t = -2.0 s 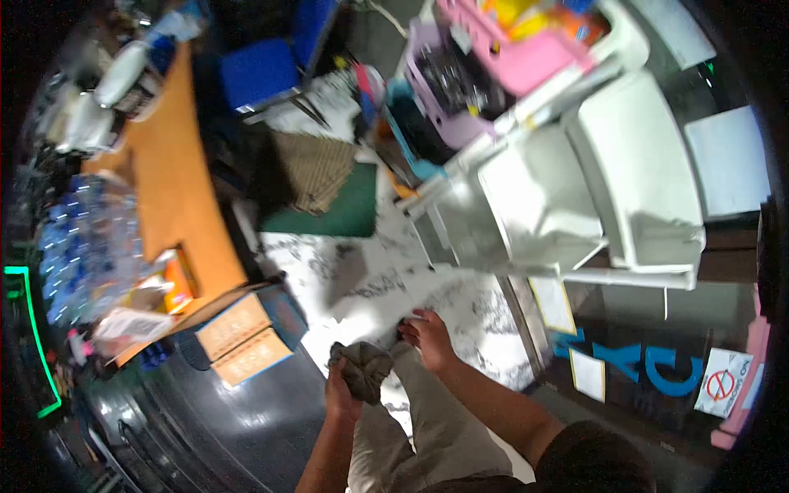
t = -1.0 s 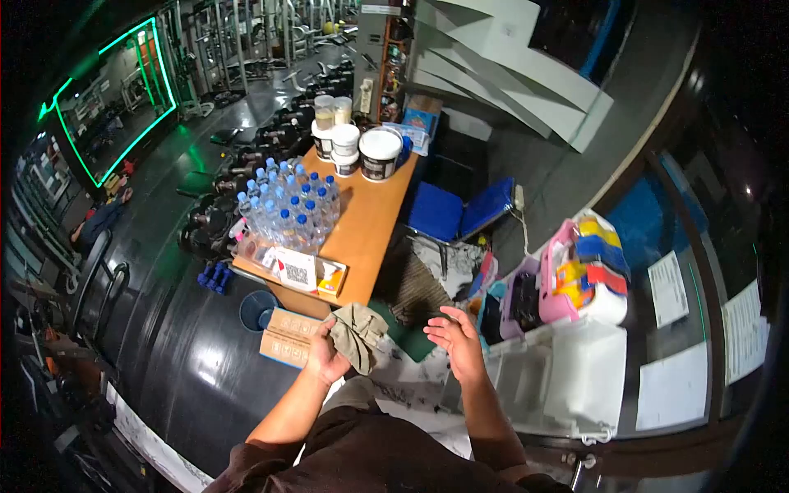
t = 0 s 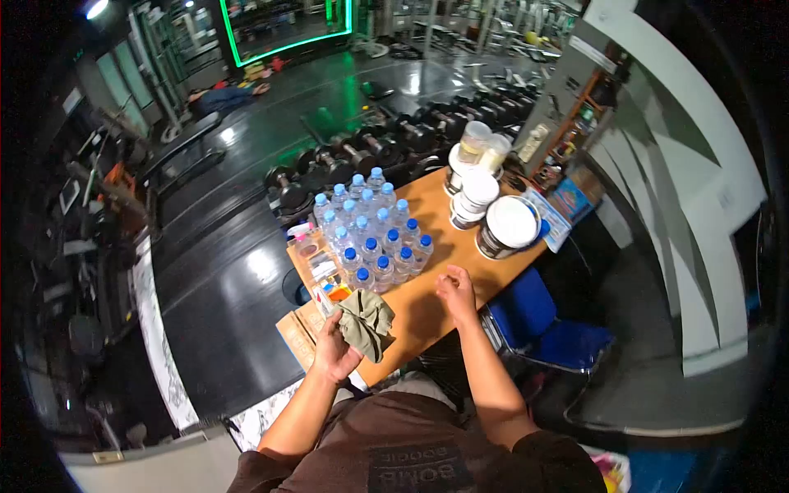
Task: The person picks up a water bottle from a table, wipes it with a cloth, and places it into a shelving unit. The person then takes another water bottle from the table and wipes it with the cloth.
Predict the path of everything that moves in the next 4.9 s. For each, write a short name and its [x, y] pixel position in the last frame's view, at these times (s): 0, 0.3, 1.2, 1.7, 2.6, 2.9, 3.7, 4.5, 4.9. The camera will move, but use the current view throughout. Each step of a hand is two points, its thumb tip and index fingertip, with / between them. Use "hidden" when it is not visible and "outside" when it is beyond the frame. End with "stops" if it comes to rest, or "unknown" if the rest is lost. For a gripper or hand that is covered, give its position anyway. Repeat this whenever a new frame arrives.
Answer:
olive-beige cloth: [366, 322] [369, 321] [325, 336] [333, 248] [367, 263] [370, 255] [374, 255] [360, 257] [369, 263]
clear water bottle with blue cap: [420, 254] [420, 254] [442, 258] [407, 309] [392, 327] [389, 323] [395, 334] [405, 339] [400, 330]
left hand: [339, 307]/[366, 299] [338, 315]/[360, 300] [291, 337]/[309, 315] [299, 238]/[322, 214] [369, 261]/[376, 248] [370, 251]/[365, 241] [366, 250]/[374, 244] [371, 267]/[365, 252] [380, 292]/[382, 263]
right hand: [442, 273]/[445, 264] [424, 257]/[435, 239] [441, 252]/[445, 235] [424, 271]/[384, 283] [391, 274]/[357, 297] [385, 271]/[355, 282] [400, 280]/[368, 304] [404, 284]/[373, 297] [403, 270]/[367, 278]

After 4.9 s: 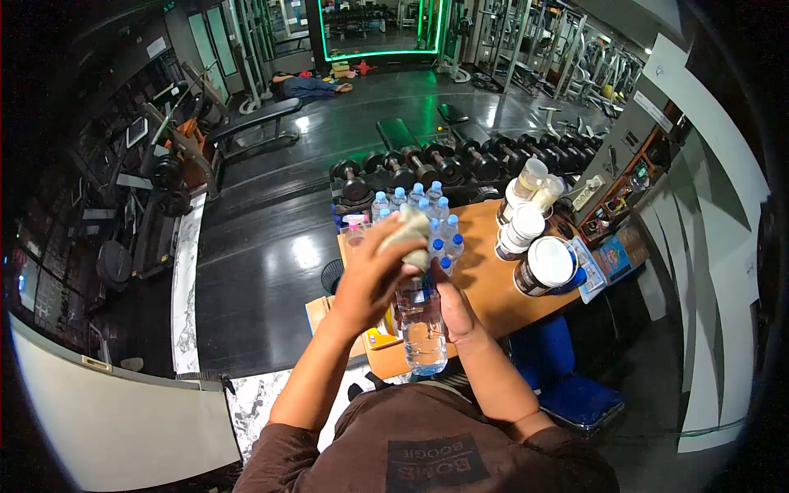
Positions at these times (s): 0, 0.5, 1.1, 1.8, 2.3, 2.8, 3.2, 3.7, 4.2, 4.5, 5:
olive-beige cloth: [409, 238] [416, 240] [428, 244] [432, 250] [443, 293] [431, 270] [422, 272] [434, 323] [428, 278] [435, 317] [439, 308]
clear water bottle with blue cap: [420, 313] [422, 310] [426, 304] [427, 301] [439, 279] [433, 288] [430, 285] [446, 265] [442, 283] [452, 271] [450, 270]
left hand: [412, 266]/[420, 240] [416, 266]/[426, 240] [424, 266]/[434, 243] [420, 270]/[441, 247] [429, 323]/[452, 307] [417, 294]/[438, 270] [409, 293]/[429, 272] [418, 337]/[442, 330] [421, 304]/[432, 284] [416, 331]/[435, 323] [421, 327]/[439, 314]
right hand: [437, 259]/[405, 259] [442, 254]/[413, 250] [443, 255]/[418, 249] [443, 256]/[417, 249] [463, 238]/[429, 243] [455, 243]/[427, 244] [454, 240]/[430, 237] [479, 227]/[441, 235] [463, 242]/[432, 250] [482, 234]/[447, 242] [477, 234]/[447, 237]

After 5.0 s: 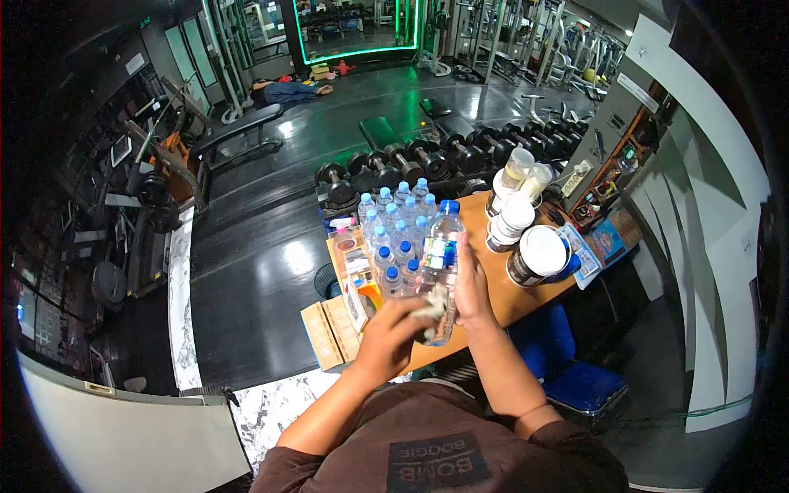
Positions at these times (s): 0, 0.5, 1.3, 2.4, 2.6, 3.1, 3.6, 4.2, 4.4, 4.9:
olive-beige cloth: [430, 311] [425, 288] [432, 335] [400, 234] [412, 251] [409, 250] [394, 237] [398, 248] [423, 279] [399, 259]
clear water bottle with blue cap: [439, 271] [433, 281] [447, 273] [418, 310] [422, 302] [421, 304] [415, 303] [419, 294] [426, 280] [417, 287]
left hand: [413, 331]/[431, 317] [414, 301]/[426, 282] [412, 350]/[431, 339] [400, 248]/[404, 226] [412, 273]/[420, 252] [408, 263]/[411, 238] [392, 249]/[396, 226] [398, 260]/[400, 235] [419, 305]/[430, 280] [402, 276]/[404, 251]
right hand: [464, 233]/[434, 237] [461, 238]/[432, 238] [483, 230]/[435, 248] [425, 269]/[396, 277] [436, 262]/[409, 259] [433, 263]/[409, 258] [424, 264]/[401, 259] [429, 257]/[409, 250] [440, 249]/[423, 241] [429, 252]/[414, 243]

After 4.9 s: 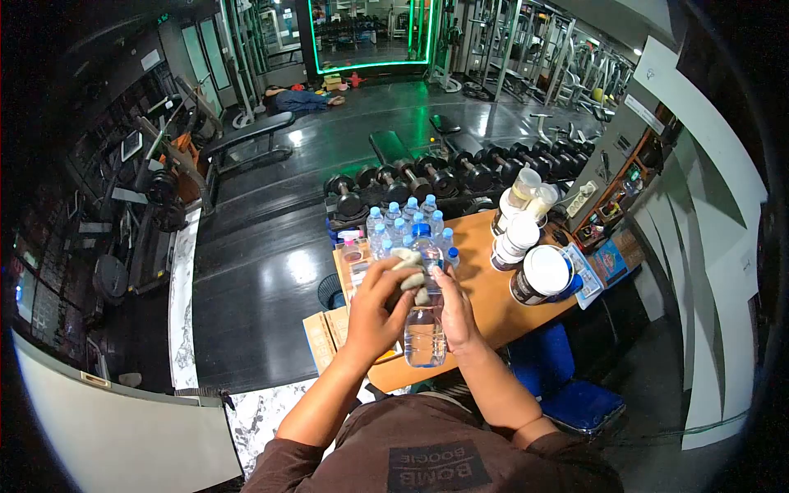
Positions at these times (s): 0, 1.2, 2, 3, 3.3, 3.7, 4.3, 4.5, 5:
olive-beige cloth: [409, 274] [412, 289] [420, 339] [378, 297] [382, 240] [416, 270] [418, 293] [399, 262] [410, 283]
clear water bottle with blue cap: [424, 301] [424, 302] [438, 283] [430, 289] [411, 315] [422, 307] [424, 300] [416, 309] [423, 303]
left hand: [411, 290]/[415, 266] [409, 304]/[412, 282] [419, 355]/[426, 340] [382, 298]/[380, 284] [386, 242]/[391, 226] [420, 290]/[424, 266] [418, 311]/[426, 287] [401, 274]/[402, 252] [406, 297]/[417, 273]
right hand: [437, 268]/[423, 259] [442, 269]/[429, 257] [458, 255]/[441, 249] [446, 261]/[424, 261] [424, 284]/[405, 267] [437, 278]/[418, 261] [442, 273]/[424, 257] [434, 279]/[412, 267] [446, 274]/[429, 258]

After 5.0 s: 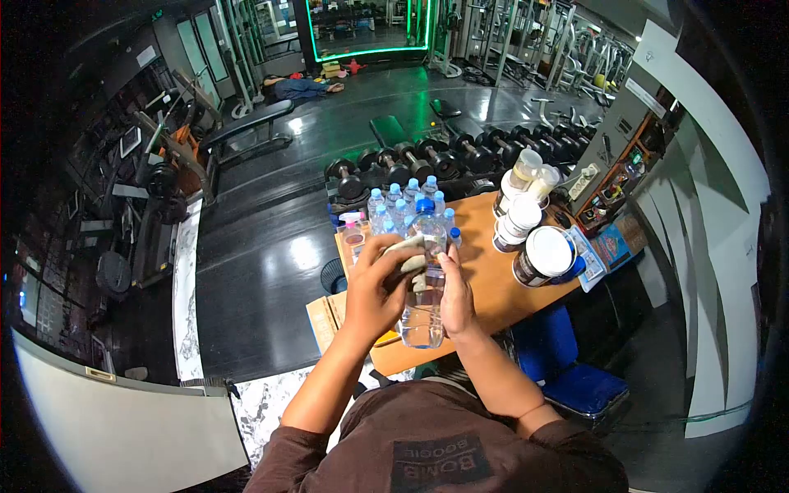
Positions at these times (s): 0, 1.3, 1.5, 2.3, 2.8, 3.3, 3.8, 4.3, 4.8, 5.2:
olive-beige cloth: [411, 258] [422, 300] [418, 319] [374, 230] [416, 250] [421, 261] [412, 250] [414, 264] [418, 290] [425, 327]
clear water bottle with blue cap: [424, 279] [438, 266] [446, 262] [419, 291] [425, 287] [430, 285] [427, 283] [429, 277] [436, 267] [444, 262]
left hand: [406, 272]/[417, 247] [421, 304]/[428, 284] [420, 324]/[425, 306] [368, 227]/[381, 215] [423, 272]/[426, 249] [423, 284]/[430, 256] [412, 266]/[419, 239] [418, 274]/[423, 249] [424, 300]/[431, 276] [434, 332]/[441, 312]
right hand: [447, 249]/[429, 234] [461, 245]/[446, 228] [472, 242]/[447, 235] [432, 271]/[409, 263] [438, 267]/[420, 251] [444, 263]/[427, 251] [446, 254]/[421, 246] [452, 246]/[423, 245] [460, 241]/[432, 242] [460, 243]/[442, 238]

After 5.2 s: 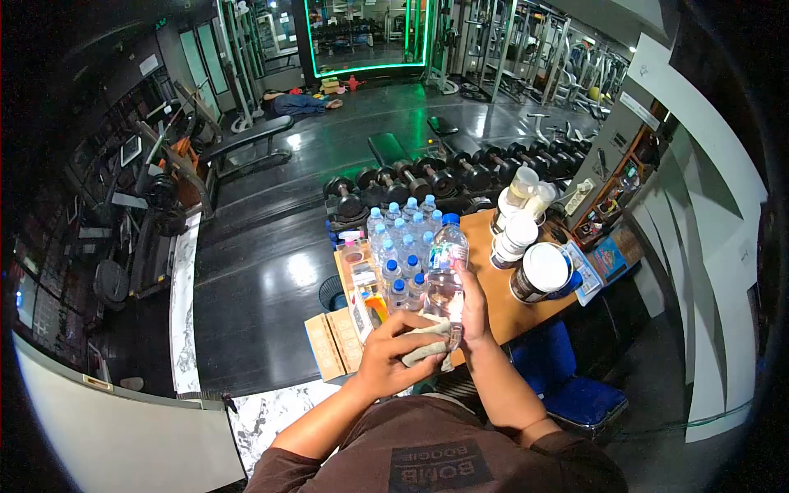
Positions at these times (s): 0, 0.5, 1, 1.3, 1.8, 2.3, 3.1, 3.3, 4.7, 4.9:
olive-beige cloth: [427, 344] [416, 338] [400, 255] [416, 278] [412, 293] [405, 283] [421, 320] [413, 290] [419, 313] [419, 327]
clear water bottle with blue cap: [444, 281] [442, 285] [415, 319] [427, 309] [427, 303] [424, 302] [442, 280] [433, 287] [448, 276] [453, 274]
left hand: [435, 349]/[442, 330] [431, 353]/[436, 333] [407, 263]/[409, 245] [426, 302]/[430, 278] [422, 302]/[423, 279] [413, 290]/[411, 266] [431, 335]/[437, 312] [421, 294]/[421, 272] [425, 312]/[426, 292] [424, 330]/[426, 309]
right hand: [459, 262]/[441, 258] [453, 269]/[428, 273] [427, 298]/[409, 276] [445, 281]/[418, 274] [445, 277]/[421, 268] [442, 277]/[421, 268] [460, 260]/[436, 252] [455, 265]/[436, 257] [458, 259]/[451, 253] [466, 255]/[456, 251]

